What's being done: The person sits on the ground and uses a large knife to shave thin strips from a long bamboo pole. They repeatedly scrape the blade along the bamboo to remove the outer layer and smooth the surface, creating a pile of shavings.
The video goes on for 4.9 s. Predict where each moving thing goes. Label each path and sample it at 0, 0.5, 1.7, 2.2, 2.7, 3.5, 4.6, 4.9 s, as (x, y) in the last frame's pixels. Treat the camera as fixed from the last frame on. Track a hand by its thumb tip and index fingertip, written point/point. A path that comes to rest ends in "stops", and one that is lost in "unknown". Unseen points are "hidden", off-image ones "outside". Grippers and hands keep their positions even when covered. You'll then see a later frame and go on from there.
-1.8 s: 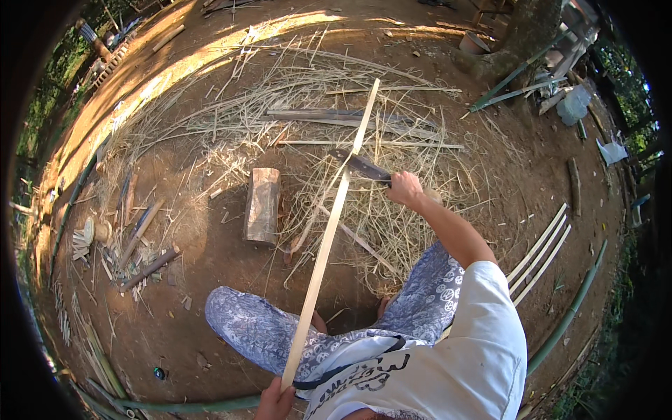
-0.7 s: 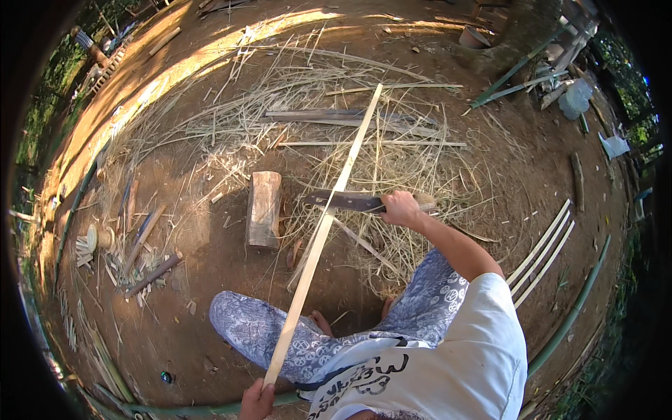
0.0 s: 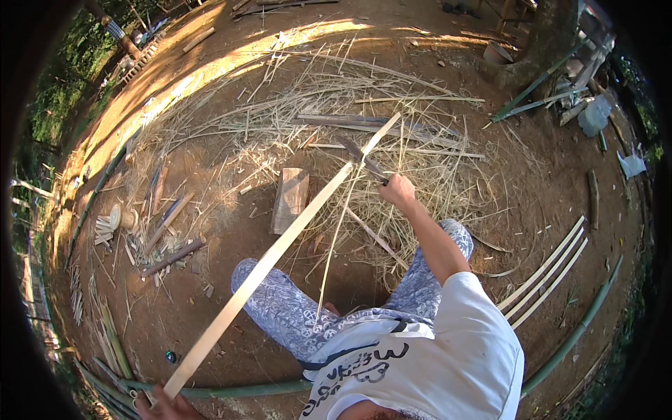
long bamboo strip: (297, 227) (292, 224) (278, 227) (264, 235) (263, 234) (260, 230) (282, 261) (273, 256)
large knife with wooden handle: (374, 169) (370, 171) (371, 174) (389, 181) (368, 176) (350, 216) (366, 129) (363, 121)
left hand: (171, 385)/(159, 392) (141, 375)/(175, 379) unknown
right hand: (382, 187)/(391, 187) (377, 190)/(386, 191) (380, 184)/(387, 183) (379, 190)/(382, 201) (355, 204)/(360, 205) (347, 262)/(353, 251) (345, 197)/(348, 183) (336, 186)/(345, 171)

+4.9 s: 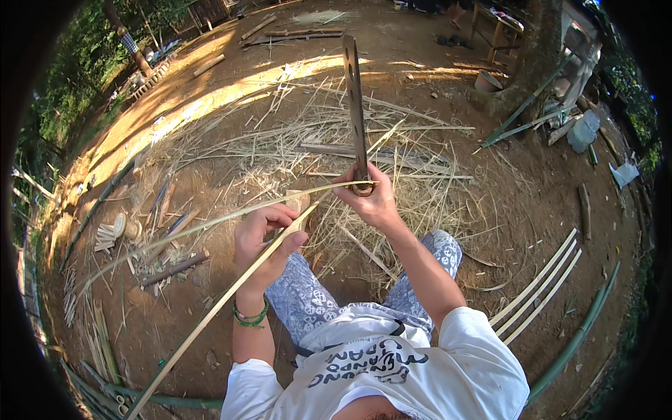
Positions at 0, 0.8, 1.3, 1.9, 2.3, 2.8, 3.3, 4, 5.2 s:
long bamboo strip: (286, 233) (306, 208) (260, 214) (250, 213) (275, 222) (306, 235) (335, 238) (342, 230) (330, 255)
large knife with wooden handle: (359, 139) (335, 148) (293, 167) (291, 165) (367, 166) (392, 170) (408, 174) (403, 182) (341, 238)
left hand: (309, 236)/(288, 221) (302, 224)/(286, 204) (279, 228)/(267, 203) (269, 228)/(259, 201) (289, 248)/(275, 224) (312, 284)/(297, 260) (330, 278)/(332, 251) (333, 289)/(334, 253) (334, 265)/(332, 242)
right hand: (337, 190)/(344, 179) (334, 182)/(342, 168) (329, 185)/(325, 165) (322, 182)/(319, 162) (336, 189)/(341, 189) (348, 185)/(360, 185) (380, 187)/(385, 190) (378, 202)/(385, 202) (357, 273)/(365, 263)

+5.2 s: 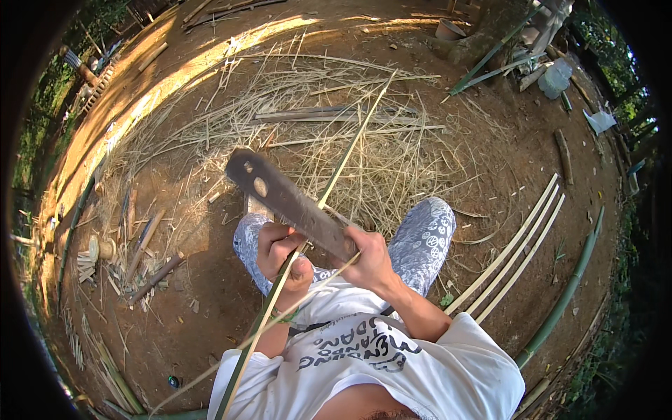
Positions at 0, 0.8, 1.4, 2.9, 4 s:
long bamboo strip: (299, 250) (304, 230) (285, 222) (248, 238) (273, 243)
large knife with wooden handle: (310, 220) (298, 230) (306, 196) (344, 163) (352, 172)
left hand: (306, 265)/(299, 232) (299, 256)/(295, 230) (265, 243)/(275, 229) (204, 269)/(228, 259) (277, 308)/(262, 257)
right hand: (335, 257)/(343, 244) (342, 242)/(348, 230) (339, 229)/(344, 217) (361, 198)/(361, 191) (360, 187)/(360, 201)

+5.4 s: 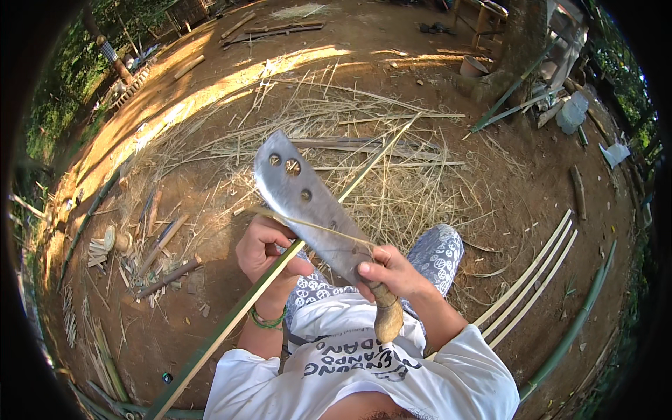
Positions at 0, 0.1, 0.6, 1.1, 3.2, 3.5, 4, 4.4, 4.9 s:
long bamboo strip: (294, 250) (297, 247) (299, 235) (299, 233) (298, 228) (290, 227) (292, 238) (304, 234) (299, 235)
large knife with wooden handle: (334, 231) (357, 206) (366, 196) (388, 181) (368, 196) (385, 183) (317, 211) (356, 187) (372, 160)
left hand: (313, 272)/(284, 240) (311, 266)/(286, 237) (295, 253)/(282, 237) (296, 249)/(282, 231) (294, 238)/(281, 230) (283, 232)/(274, 226) (295, 253)/(284, 229) (294, 265)/(286, 235) (296, 266)/(284, 231)
right hand: (362, 258)/(358, 270) (370, 231)/(366, 245) (375, 214)/(374, 232) (390, 187)/(387, 201) (374, 217)/(372, 233) (381, 239)/(380, 217) (360, 266)/(349, 221) (379, 239)/(373, 198) (374, 209)/(379, 182)

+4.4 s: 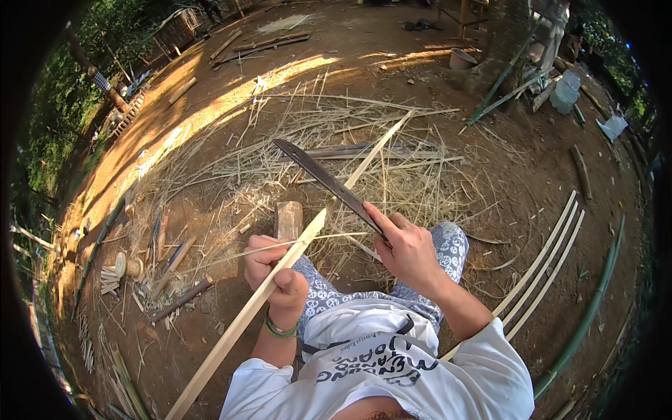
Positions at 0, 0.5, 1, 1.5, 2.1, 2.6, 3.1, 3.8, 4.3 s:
long bamboo strip: (297, 250) (292, 251) (285, 247) (267, 238) (258, 240) (266, 231) (272, 226) (222, 197) (223, 200)
large knife with wooden handle: (346, 197) (361, 168) (326, 154) (308, 151) (297, 159) (292, 162) (282, 173) (299, 158) (462, 126)
left hand: (288, 281)/(281, 251) (290, 281)/(279, 248) (295, 270)/(279, 238) (286, 245)/(270, 222) (290, 240)/(268, 217) (282, 237)/(264, 217) (299, 242)/(270, 217) (231, 187)/(229, 189) (211, 187)/(216, 199)
right hand: (376, 246)/(364, 207) (368, 216)/(370, 189) (341, 201)/(339, 180) (337, 187)/(332, 163) (337, 189)/(331, 165) (326, 195)/(322, 167) (328, 190)/(319, 168) (336, 205)/(332, 169) (458, 158)/(469, 139)

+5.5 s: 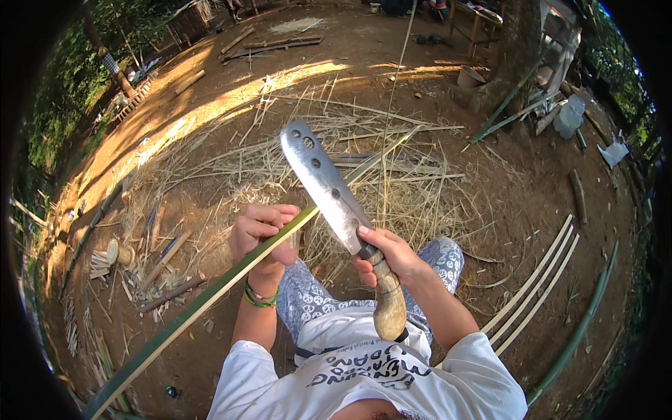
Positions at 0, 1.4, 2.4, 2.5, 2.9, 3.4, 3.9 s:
long bamboo strip: (277, 239) (296, 260) (315, 222) (320, 220) (314, 220) (283, 234) (233, 229)
large knife with wooden handle: (344, 215) (324, 228) (400, 169) (421, 166) (401, 188) (419, 183) (386, 185)
left hand: (288, 263)/(271, 227) (322, 266)/(295, 244) (285, 277)/(274, 243) (284, 277)/(274, 244) (214, 355)/(205, 301) (194, 343)/(195, 300) (151, 263)/(182, 250)
right hand: (364, 225)/(357, 243) (366, 272)/(361, 227) (406, 191)/(406, 175) (418, 181)/(420, 170) (406, 208)/(413, 201) (424, 198)/(431, 200) (379, 207)/(380, 207)

